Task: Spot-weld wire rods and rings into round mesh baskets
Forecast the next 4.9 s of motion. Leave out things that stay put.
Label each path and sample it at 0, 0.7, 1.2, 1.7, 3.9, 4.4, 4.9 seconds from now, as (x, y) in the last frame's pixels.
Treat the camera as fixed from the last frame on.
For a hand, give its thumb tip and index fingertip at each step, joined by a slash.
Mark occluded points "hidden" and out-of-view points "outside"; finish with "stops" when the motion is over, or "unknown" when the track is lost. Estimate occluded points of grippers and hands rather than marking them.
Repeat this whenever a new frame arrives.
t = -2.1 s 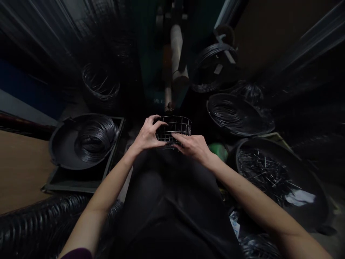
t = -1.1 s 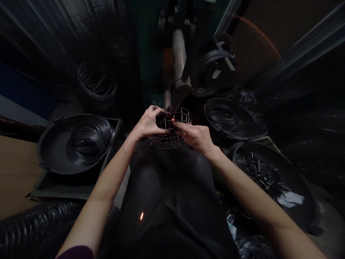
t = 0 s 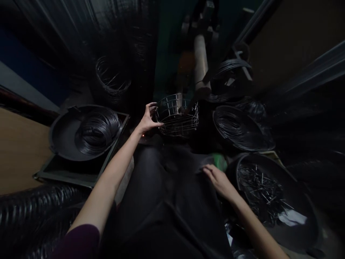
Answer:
round wire mesh basket form: (177, 115) (179, 133) (183, 129) (180, 127) (157, 179) (157, 179) (171, 173)
welded wire ring frame: (177, 112) (181, 131) (184, 126) (182, 124) (95, 218) outside hidden
left hand: (164, 125)/(154, 105) (173, 142)/(176, 126) (174, 135)/(178, 118) (176, 130)/(176, 114) (77, 208)/(81, 201) outside (133, 171)/(133, 163)
right hand: (205, 167)/(200, 169) (181, 144)/(179, 134) (185, 135)/(180, 130) (185, 130)/(181, 124) unknown

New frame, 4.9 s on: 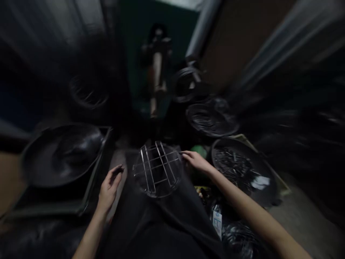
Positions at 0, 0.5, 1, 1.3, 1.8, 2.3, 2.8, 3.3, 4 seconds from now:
round wire mesh basket form: (157, 167) (166, 165) (166, 165) (166, 165) (168, 164) (169, 164) (168, 162) (167, 163) (169, 165)
thin wire ring: hidden (188, 83) (198, 91) (176, 159) (169, 163) (169, 163) (168, 162) (167, 163) (169, 165)
left hand: (123, 174)/(123, 167) (152, 152)/(153, 158) (145, 145)/(147, 140) (150, 145)/(151, 140) (148, 150)/(149, 144) (156, 158)/(148, 148) (156, 157)/(148, 148) (148, 153)/(148, 148) (154, 158)/(149, 150)

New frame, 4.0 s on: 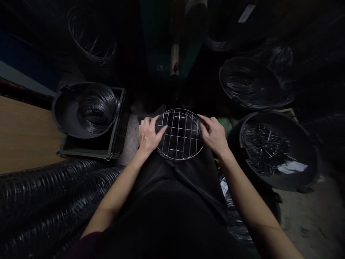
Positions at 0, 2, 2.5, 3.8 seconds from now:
thin wire ring: hidden (239, 76) (167, 124) (183, 131)
left hand: (164, 125)/(158, 116) (57, 118)/(58, 117) (143, 105)/(145, 106) (162, 113)/(164, 112)
right hand: (199, 124)/(195, 115) (250, 87)/(253, 88) (183, 162)/(178, 159) (191, 159)/(197, 147)

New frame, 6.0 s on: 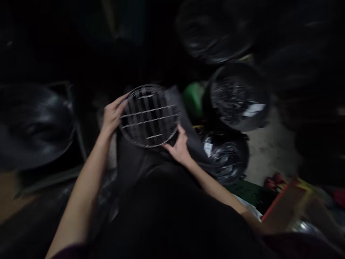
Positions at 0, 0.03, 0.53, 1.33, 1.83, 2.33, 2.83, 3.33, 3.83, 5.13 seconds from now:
round wire mesh basket form: (149, 115) (146, 117) (145, 115) (155, 102) (151, 100) (133, 73) (128, 56) (123, 56) (118, 47) (117, 73)
short wire rod: hidden hidden hidden (235, 81) (156, 107) (130, 71) (124, 47) (119, 40) hidden hidden
left hand: (130, 101)/(130, 95) (129, 100)/(129, 95) (142, 91)/(142, 75) (151, 117)/(143, 78) (146, 112)/(145, 87) (129, 93)/(114, 57) (126, 78)/(105, 35) (123, 73)/(93, 19) (117, 60)/outside (114, 94)/(78, 52)
right hand: (166, 141)/(179, 121) (171, 138)/(180, 119) (215, 98)/(216, 94) (224, 85)/(223, 85) (160, 108)/(158, 107) (141, 86)/(130, 81) (135, 67)/(124, 62) (132, 58)/(125, 54) (126, 38)/(133, 41) (152, 94)/(151, 88)

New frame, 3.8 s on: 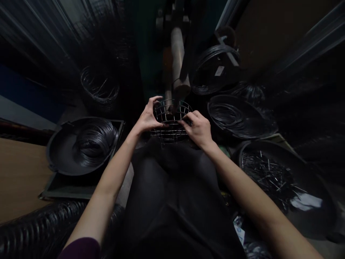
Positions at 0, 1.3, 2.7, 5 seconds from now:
round wire mesh basket form: (171, 121) (166, 135) (171, 129) (173, 130)
left hand: (169, 128)/(161, 98) (159, 147)/(151, 122) (168, 132)/(167, 114) (158, 142)/(141, 114)
right hand: (179, 119)/(182, 120) (188, 158)/(187, 151) (179, 130)/(177, 126) unknown

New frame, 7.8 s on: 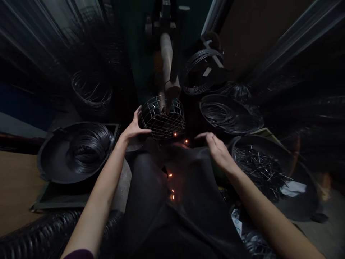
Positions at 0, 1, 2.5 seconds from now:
round wire mesh basket form: (163, 117) (159, 141) (166, 128)
left hand: (152, 129)/(141, 103) (151, 150)/(153, 129) (158, 135)/(162, 116)
right hand: (204, 133)/(194, 138) (164, 149)/(167, 150) (174, 129)/(171, 129)

